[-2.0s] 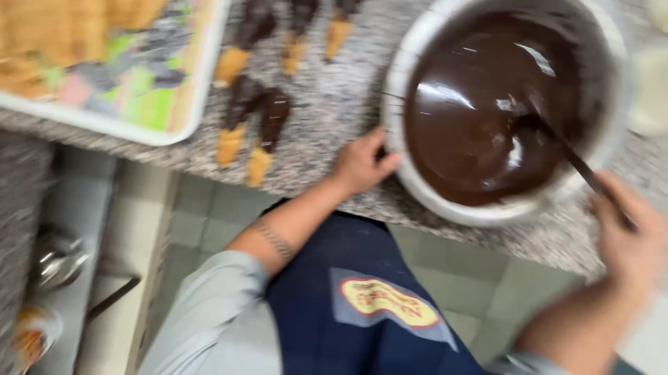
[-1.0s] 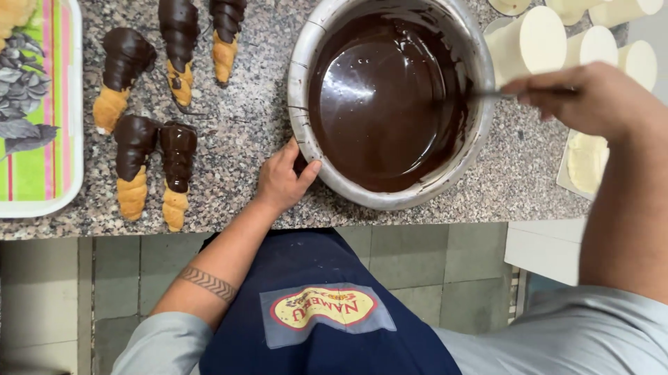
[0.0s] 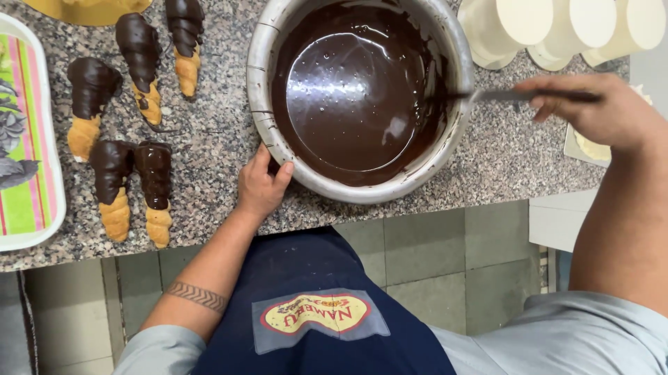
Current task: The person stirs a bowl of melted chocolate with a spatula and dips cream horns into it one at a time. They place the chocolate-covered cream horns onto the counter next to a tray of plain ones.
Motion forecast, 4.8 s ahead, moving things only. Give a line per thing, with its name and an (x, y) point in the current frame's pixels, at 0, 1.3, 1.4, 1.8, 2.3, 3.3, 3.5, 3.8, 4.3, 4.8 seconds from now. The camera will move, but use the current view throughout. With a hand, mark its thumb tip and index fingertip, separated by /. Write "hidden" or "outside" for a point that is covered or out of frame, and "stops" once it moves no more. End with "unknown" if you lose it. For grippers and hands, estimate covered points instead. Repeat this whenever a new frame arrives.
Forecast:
long metal spatula with dark handle: (509, 95) (486, 150) (485, 145) (483, 158) (392, 185) (347, 107) (385, 145) (392, 110) (409, 145) (416, 161)
left hand: (291, 163)/(272, 132) (290, 163)/(269, 130) (289, 162)/(268, 129) (287, 162)/(266, 129) (299, 159)/(281, 127) (282, 164)/(265, 136) (281, 161)/(265, 132) (283, 160)/(265, 130) (286, 166)/(278, 145) (267, 168)/(254, 140)
right hand: (539, 102)/(524, 85) (512, 156)/(503, 137) (506, 161)/(500, 142) (512, 167)/(503, 146) (418, 208)/(403, 185) (372, 115)/(368, 104) (409, 142)/(402, 134) (413, 117)/(405, 111) (417, 154)/(410, 149) (444, 158)/(432, 152)

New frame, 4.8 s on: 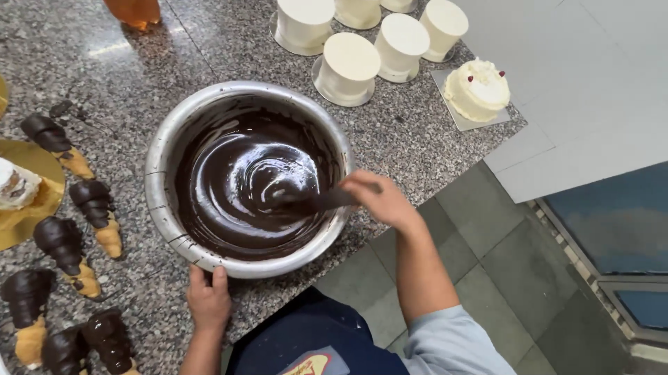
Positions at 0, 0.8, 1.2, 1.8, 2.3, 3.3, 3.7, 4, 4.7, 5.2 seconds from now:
long metal spatula with dark handle: (329, 200) (313, 202) (286, 202) (325, 172) (297, 161) (276, 209) (257, 201) (242, 211) (233, 226) (225, 226)
right hand: (347, 187)/(339, 186) (339, 202)/(328, 192) (308, 207)/(295, 196) (342, 174)/(332, 160) (317, 171)/(311, 156) (290, 214)/(278, 202) (288, 199)/(283, 190) (271, 213)/(265, 202) (258, 236)/(246, 228) (251, 241)/(237, 235)

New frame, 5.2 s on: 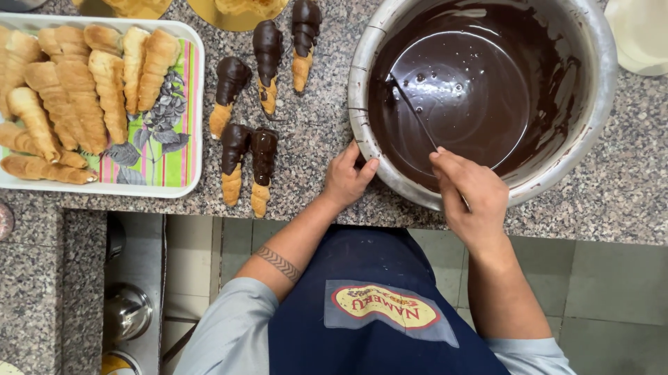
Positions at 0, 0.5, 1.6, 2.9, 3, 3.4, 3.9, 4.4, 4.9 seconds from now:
long metal spatula with dark handle: (428, 136) (421, 141) (435, 117) (476, 192) (435, 146) (445, 174) (472, 157) (463, 125) (523, 162)
right hand: (438, 168)/(435, 155) (431, 168)/(428, 156) (448, 143)/(446, 126) (480, 207)/(473, 187) (442, 165)/(436, 147) (457, 193)/(449, 173) (483, 174)/(479, 157) (479, 153)/(476, 137) (567, 163)/(552, 153)

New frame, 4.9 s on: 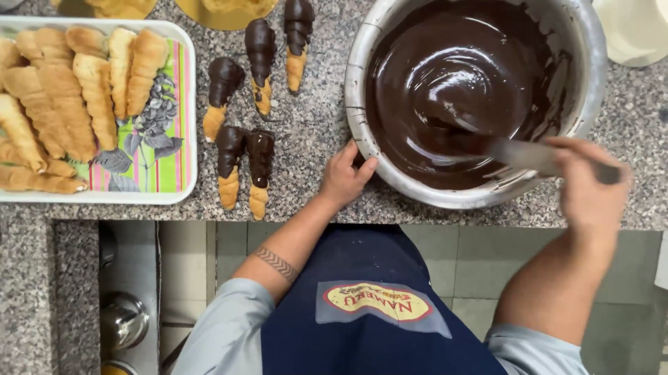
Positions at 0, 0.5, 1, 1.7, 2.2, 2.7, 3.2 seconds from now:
long metal spatula with dark handle: (522, 154) (564, 125) (519, 122) hidden hidden (481, 117) (511, 147)
right hand: (565, 154)/(549, 145) (592, 127)/(580, 117) (550, 130)/(545, 122) (498, 137)/(496, 129) (496, 134)/(496, 126) (498, 136)/(501, 118) (542, 158)/(536, 142)

